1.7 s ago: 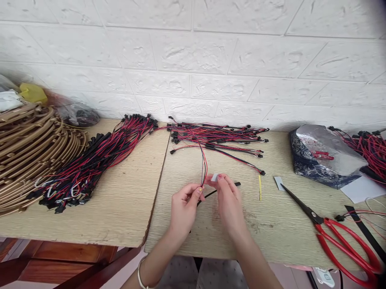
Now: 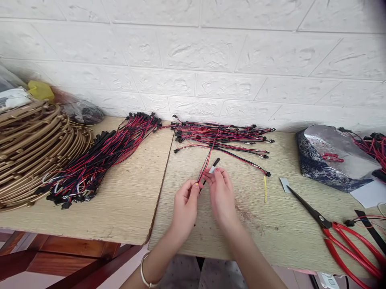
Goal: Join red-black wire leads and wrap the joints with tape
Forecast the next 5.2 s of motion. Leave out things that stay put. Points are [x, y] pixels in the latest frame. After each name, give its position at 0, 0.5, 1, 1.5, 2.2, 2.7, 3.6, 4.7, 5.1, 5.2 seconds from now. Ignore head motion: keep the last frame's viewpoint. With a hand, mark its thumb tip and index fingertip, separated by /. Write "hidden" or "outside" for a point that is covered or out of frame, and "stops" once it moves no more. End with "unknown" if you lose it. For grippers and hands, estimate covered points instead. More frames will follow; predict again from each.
red-black wire lead with connectors: [200, 181] [199, 182] [200, 183] [201, 179] [205, 182] [205, 183] [208, 178] [212, 181] stops
small black tape piece with grey backing: [212, 169] [202, 178] [203, 178] [205, 181] [207, 184] [205, 186] [207, 180] [209, 183] hidden hidden
left hand: [199, 184]/[202, 191] [199, 183]/[204, 189] [201, 183]/[204, 194] [200, 181]/[204, 190] [204, 187]/[205, 197] [207, 187]/[200, 200] [203, 185]/[205, 189] [204, 190]/[207, 194] [210, 187]/[211, 187] [211, 187]/[212, 187]
right hand: [215, 168]/[214, 170] [203, 175]/[203, 180] [203, 175]/[203, 181] unknown

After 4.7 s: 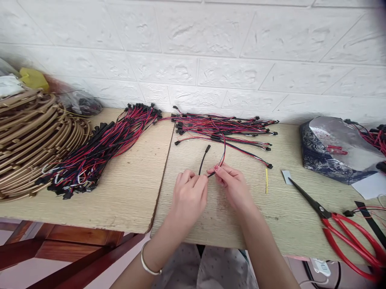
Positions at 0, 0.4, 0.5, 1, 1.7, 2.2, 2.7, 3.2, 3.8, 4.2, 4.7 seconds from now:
left hand: [205, 181]/[208, 185] [211, 178]/[212, 178] [212, 178]/[213, 178] [210, 176]/[214, 181] [209, 176]/[215, 178] [209, 176]/[215, 177] [211, 174]/[213, 178] [212, 171]/[211, 173] [217, 179]/[219, 177] [212, 174]/[211, 184] [213, 171]/[214, 177]
right hand: [215, 166]/[208, 172] [214, 167]/[207, 173] [215, 167]/[208, 173] [214, 168]/[207, 173] [217, 166]/[209, 169] [217, 166]/[209, 170] [218, 168]/[209, 168] [218, 168]/[210, 168] [221, 171]/[211, 171] [214, 171]/[210, 175] [218, 166]/[217, 173]

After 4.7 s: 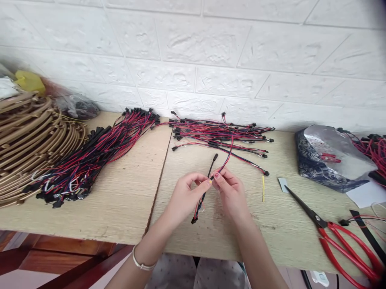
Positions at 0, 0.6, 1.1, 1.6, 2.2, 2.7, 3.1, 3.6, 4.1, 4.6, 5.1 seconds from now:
red-black wire lead with connectors: [214, 177] [216, 174] [212, 174] [199, 174] [87, 137] [89, 154] hidden hidden hidden hidden hidden
red-black wire lead with connectors: [220, 148] [220, 148] [220, 148] [220, 148] [220, 148] [220, 148] [220, 148] [214, 146] [220, 144] [218, 155] [206, 145]
left hand: [210, 180]/[211, 186] [209, 181]/[212, 187] [204, 185]/[205, 183] [199, 195]/[201, 199] [74, 152]/[78, 156] [64, 173]/[64, 166] [75, 175]/[64, 157] [175, 153]/[177, 146] [210, 152]/[214, 133] [193, 175]/[192, 188] [200, 190]/[199, 187]
right hand: [215, 175]/[213, 181] [213, 173]/[215, 184] [208, 176]/[212, 186] [196, 183]/[190, 180] [159, 180]/[149, 168] [199, 177]/[192, 171] [213, 176]/[205, 172] [249, 156]/[243, 159] [268, 137]/[263, 143] [311, 138]/[301, 141] [245, 108]/[231, 106]

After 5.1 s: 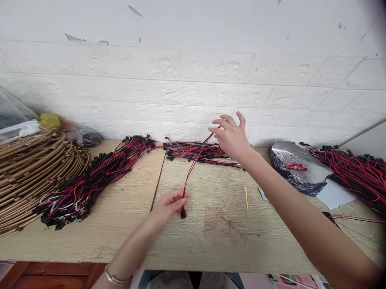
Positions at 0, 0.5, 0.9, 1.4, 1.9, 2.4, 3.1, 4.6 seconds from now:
red-black wire lead with connectors: [194, 163] [195, 167] [198, 165] [198, 167] [211, 175] [210, 177] [214, 172] [214, 173]
left hand: [189, 200]/[189, 199] [190, 200]/[183, 189] [192, 202]/[181, 189] [196, 201]/[188, 193] [205, 208]/[198, 191] [204, 208]/[204, 206] [205, 208]/[205, 205] [210, 216]/[210, 209]
right hand: [218, 133]/[209, 133] [282, 209]/[279, 205] [316, 245]/[317, 242] [267, 219]/[266, 220] [208, 200]/[210, 209] [207, 183]/[214, 184] [202, 195]/[198, 199] [205, 195]/[206, 198]

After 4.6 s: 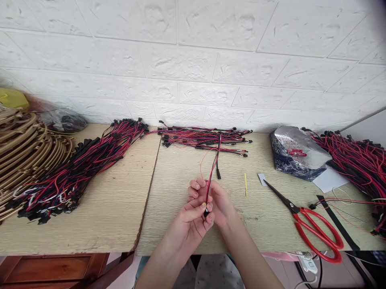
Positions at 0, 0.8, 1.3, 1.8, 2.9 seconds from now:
red-black wire lead with connectors: [215, 161] [218, 172] [202, 159] [212, 159] [209, 154]
left hand: [211, 206]/[210, 198] [207, 228]/[206, 226] [198, 204]/[197, 203] [200, 198]/[200, 194] [189, 191]/[192, 181]
right hand: [205, 184]/[206, 187] [225, 138]/[229, 140] [211, 136]/[208, 138] [194, 191]/[187, 195] [213, 169]/[213, 179]

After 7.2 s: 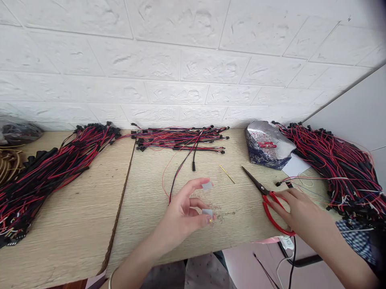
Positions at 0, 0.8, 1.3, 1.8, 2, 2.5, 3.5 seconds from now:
red-black wire lead with connectors: [186, 157] [186, 157] [186, 157] [186, 157] [186, 158] [184, 162] [186, 165]
small black tape piece with grey backing: [207, 186] [185, 204] [185, 199] [197, 186] [200, 180] [174, 199] [195, 127]
black tape square: [207, 213] [178, 219] [161, 239] [146, 241] [163, 225] [135, 241] [140, 253]
left hand: [215, 220]/[210, 184] [183, 210]/[189, 188] [185, 201]/[185, 182] [169, 196]/[166, 189] [170, 201]/[163, 197] [166, 204]/[168, 208] [171, 214]/[173, 215]
right hand: [267, 199]/[271, 199] [193, 220]/[184, 222] [196, 197]/[194, 197] [199, 182]/[201, 189] [202, 176]/[204, 184] [171, 202]/[149, 204] [193, 130]/[192, 147]

